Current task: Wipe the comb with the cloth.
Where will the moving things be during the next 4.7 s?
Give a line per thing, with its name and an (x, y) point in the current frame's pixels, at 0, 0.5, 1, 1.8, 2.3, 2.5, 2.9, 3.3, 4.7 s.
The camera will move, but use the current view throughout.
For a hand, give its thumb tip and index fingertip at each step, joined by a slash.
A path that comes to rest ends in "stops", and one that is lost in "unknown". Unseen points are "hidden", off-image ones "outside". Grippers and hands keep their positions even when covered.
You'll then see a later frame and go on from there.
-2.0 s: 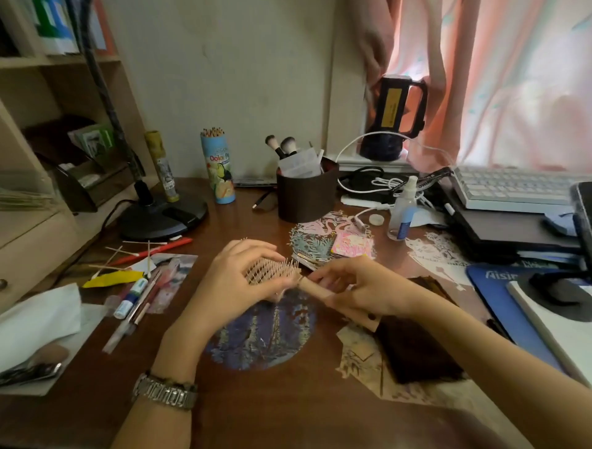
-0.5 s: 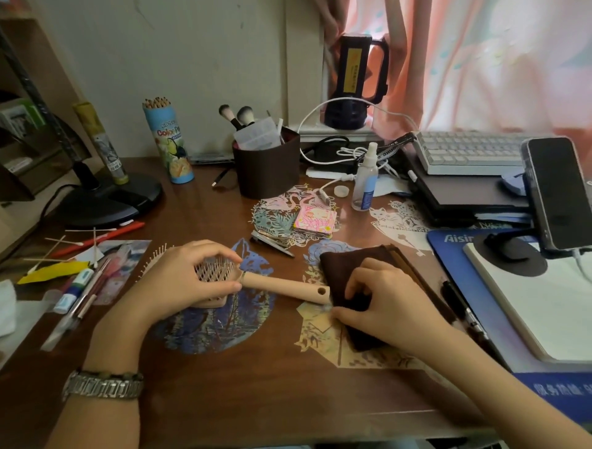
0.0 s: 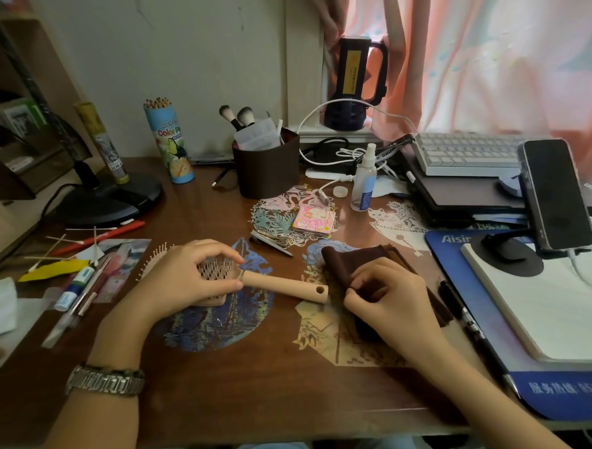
beige vented hairbrush: (228, 275) (264, 276) (259, 277) (276, 278) (284, 279) stops
dark brown folded cloth: (381, 287) (377, 284) (375, 302) (382, 299) (372, 296) (358, 294) (344, 292) (351, 292) (340, 291)
left hand: (243, 284)/(246, 262) (278, 281)/(279, 260) (266, 287)/(262, 245) (261, 299)/(263, 261) (272, 297)/(272, 258) (273, 297)/(273, 258) (273, 296)/(273, 260) (277, 297)/(276, 260) (280, 295)/(278, 259)
right hand: (345, 293)/(349, 290) (348, 278)/(350, 276) (348, 294)/(340, 263) (357, 287)/(346, 264) (345, 295)/(333, 269) (332, 293)/(321, 266) (310, 289)/(302, 264) (328, 291)/(317, 266) (308, 287)/(298, 273)

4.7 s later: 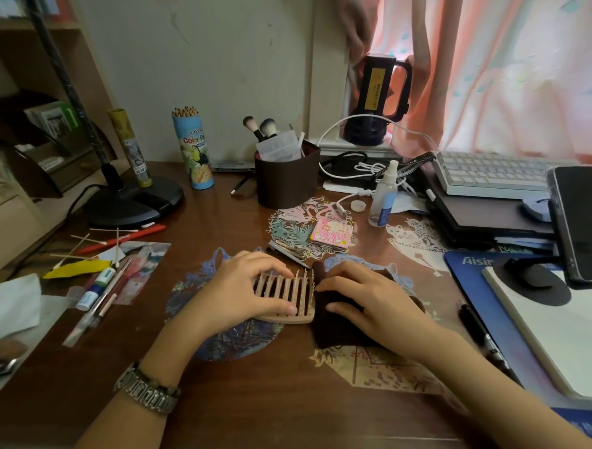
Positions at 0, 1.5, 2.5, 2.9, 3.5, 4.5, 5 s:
beige vented hairbrush: (306, 294) (309, 295) (313, 279) (309, 276) (309, 285) (309, 297) (312, 297)
dark brown folded cloth: (359, 308) (423, 316) (423, 316) (423, 316) (423, 316) (424, 323) (397, 320)
left hand: (299, 309)/(298, 273) (261, 316)/(273, 259) (246, 268)/(253, 231) (245, 248)/(246, 218) (258, 267)/(252, 238) (269, 313)/(275, 262) (274, 314)/(278, 258)
right hand: (327, 303)/(316, 288) (333, 308)/(337, 286) (332, 291)/(337, 273) (331, 286)/(334, 269) (329, 304)/(321, 282) (407, 315)/(392, 285) (381, 321)/(365, 294)

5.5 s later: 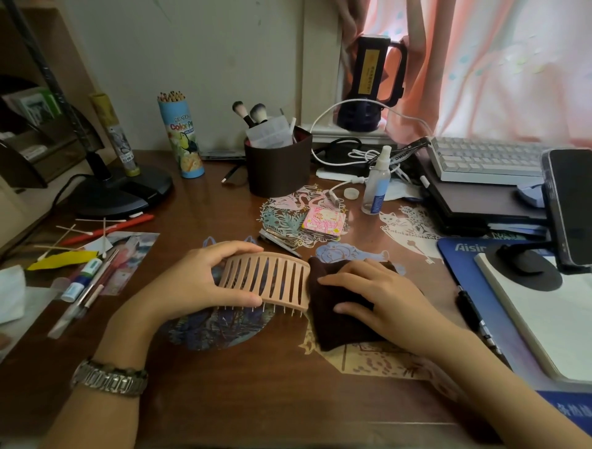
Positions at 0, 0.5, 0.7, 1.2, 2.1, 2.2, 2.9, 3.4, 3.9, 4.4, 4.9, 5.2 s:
beige vented hairbrush: (302, 284) (300, 286) (300, 286) (300, 289) (273, 282) (273, 281) (281, 278) (283, 281) (276, 282) (250, 284) (252, 290) (252, 290)
dark brown folded cloth: (356, 304) (358, 303) (356, 301) (356, 303) (327, 302) (328, 302) (341, 293) (344, 295) (337, 294) (307, 286) (313, 288) (316, 292)
left hand: (263, 303)/(269, 248) (263, 305)/(268, 249) (263, 304)/(268, 250) (266, 304)/(269, 248) (242, 302)/(250, 245) (234, 307)/(247, 251) (265, 305)/(270, 247) (262, 307)/(272, 252) (255, 307)/(265, 262) (257, 303)/(262, 260) (253, 283)/(261, 250) (267, 268)/(277, 249)
right hand: (336, 304)/(320, 277) (331, 302)/(315, 292) (327, 299)/(311, 279) (333, 290)/(318, 280) (309, 315)/(297, 274) (309, 317)/(296, 274) (320, 314)/(307, 269) (330, 316)/(312, 275) (323, 317)/(304, 275) (287, 307)/(271, 273) (297, 310)/(282, 273) (316, 300)/(300, 269)

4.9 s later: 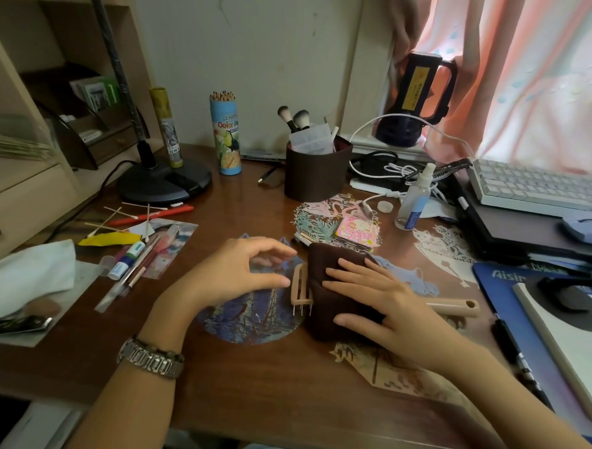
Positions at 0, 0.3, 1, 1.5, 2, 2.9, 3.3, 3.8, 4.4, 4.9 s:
beige vented hairbrush: (302, 285) (302, 285) (434, 311) (423, 310) (413, 308) (406, 309) (422, 311) (365, 300) stops
dark brown folded cloth: (350, 296) (354, 301) (370, 302) (357, 300) (348, 297) (340, 300) (362, 304) (359, 303) (356, 303) (357, 298)
left hand: (291, 284)/(300, 252) (307, 271)/(318, 254) (368, 317)/(381, 284) (346, 313)/(365, 290) (336, 311)/(355, 283) (310, 323)/(339, 285) (351, 323)/(376, 291) (323, 283)/(330, 248) (322, 282)/(332, 261) (329, 281)/(335, 247)
right hand: (334, 316)/(320, 277) (355, 309)/(340, 276) (419, 318)/(408, 297) (424, 318)/(436, 305) (421, 317)/(426, 304) (427, 320)/(430, 305) (419, 319)/(424, 305) (422, 307)/(406, 280) (383, 296)/(379, 276) (377, 302)/(385, 263)

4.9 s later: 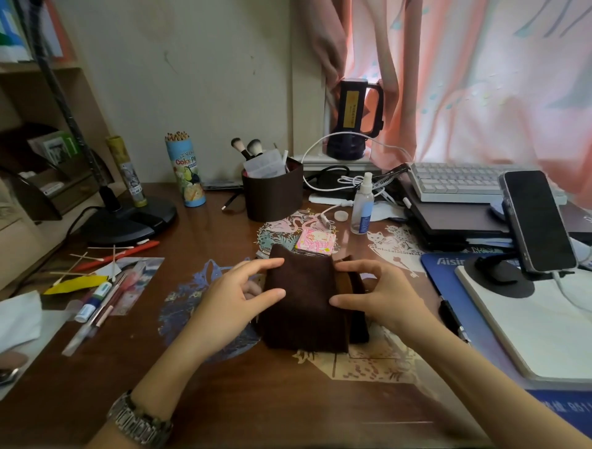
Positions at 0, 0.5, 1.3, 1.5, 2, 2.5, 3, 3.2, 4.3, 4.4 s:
beige vented hairbrush: (324, 303) (324, 303) (324, 303) (324, 303) (324, 303) (324, 303) (325, 301) (325, 302) (277, 267) (282, 265)
dark brown folded cloth: (310, 301) (321, 278) (379, 256) (378, 262) (379, 264) (381, 262) (385, 253) stops
left hand: (283, 289)/(284, 258) (295, 265)/(299, 230) (361, 255)/(355, 225) (361, 267)/(354, 237) (362, 269)/(356, 240) (344, 253)/(349, 244) (281, 274)/(293, 271) (271, 296)/(277, 274) (220, 247)/(223, 254) (228, 259)/(225, 245)
right hand: (328, 302)/(332, 266) (340, 288)/(341, 241) (401, 264)/(399, 225) (401, 271)/(400, 233) (406, 266)/(407, 236) (412, 253)/(414, 246) (371, 304)/(366, 288) (358, 311)/(352, 294) (305, 289)/(304, 277) (309, 290)/(306, 275)

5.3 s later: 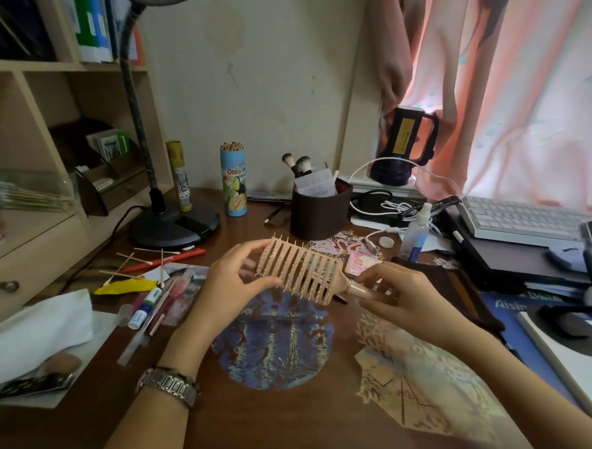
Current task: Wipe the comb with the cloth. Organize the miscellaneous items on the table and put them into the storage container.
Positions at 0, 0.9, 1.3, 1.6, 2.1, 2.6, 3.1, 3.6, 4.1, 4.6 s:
beige vented hairbrush: (334, 280) (275, 234) (269, 236) (266, 237) stops
pink patterned square compact: (362, 265) (362, 265) (362, 265) (362, 265) (362, 265) (362, 265) (362, 265) (365, 265) (362, 263) (324, 268)
left hand: (281, 279)/(275, 237) (265, 276)/(263, 260) (269, 273)/(267, 261) (269, 274)/(268, 262) (268, 275)/(267, 264) (266, 277)/(266, 266) (267, 280)/(266, 266) (266, 283)/(266, 269) (266, 282)/(266, 270) (301, 272)/(301, 265)
right hand: (360, 303)/(355, 286) (299, 237)/(294, 231) (292, 240)/(286, 232) (288, 240)/(283, 232) (289, 238)/(282, 229) (300, 227)/(297, 216) (361, 267)/(359, 244) (363, 283)/(363, 248) (360, 279)/(370, 255) (324, 291)/(333, 261)

